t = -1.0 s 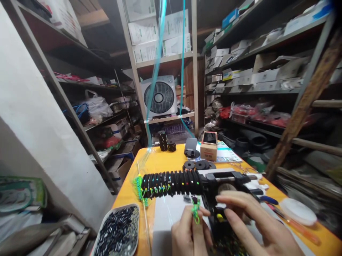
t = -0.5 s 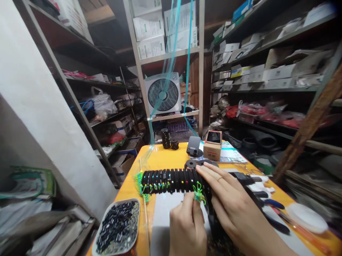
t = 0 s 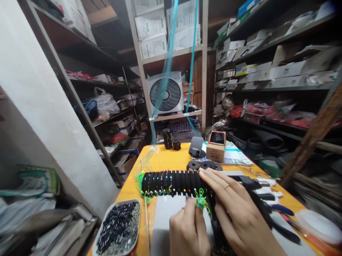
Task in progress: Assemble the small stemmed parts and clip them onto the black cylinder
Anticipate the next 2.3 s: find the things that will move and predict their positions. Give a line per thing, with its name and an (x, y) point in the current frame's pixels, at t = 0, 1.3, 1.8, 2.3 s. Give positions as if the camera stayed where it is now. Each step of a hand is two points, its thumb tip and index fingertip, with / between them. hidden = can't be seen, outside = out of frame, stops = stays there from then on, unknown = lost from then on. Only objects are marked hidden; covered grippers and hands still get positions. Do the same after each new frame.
bunch of small green stemmed parts: (201, 201) (198, 198) (199, 197) (185, 210)
left hand: (194, 205)/(205, 210) (201, 201)/(211, 213) (200, 203)/(209, 224) (189, 211)/(199, 205)

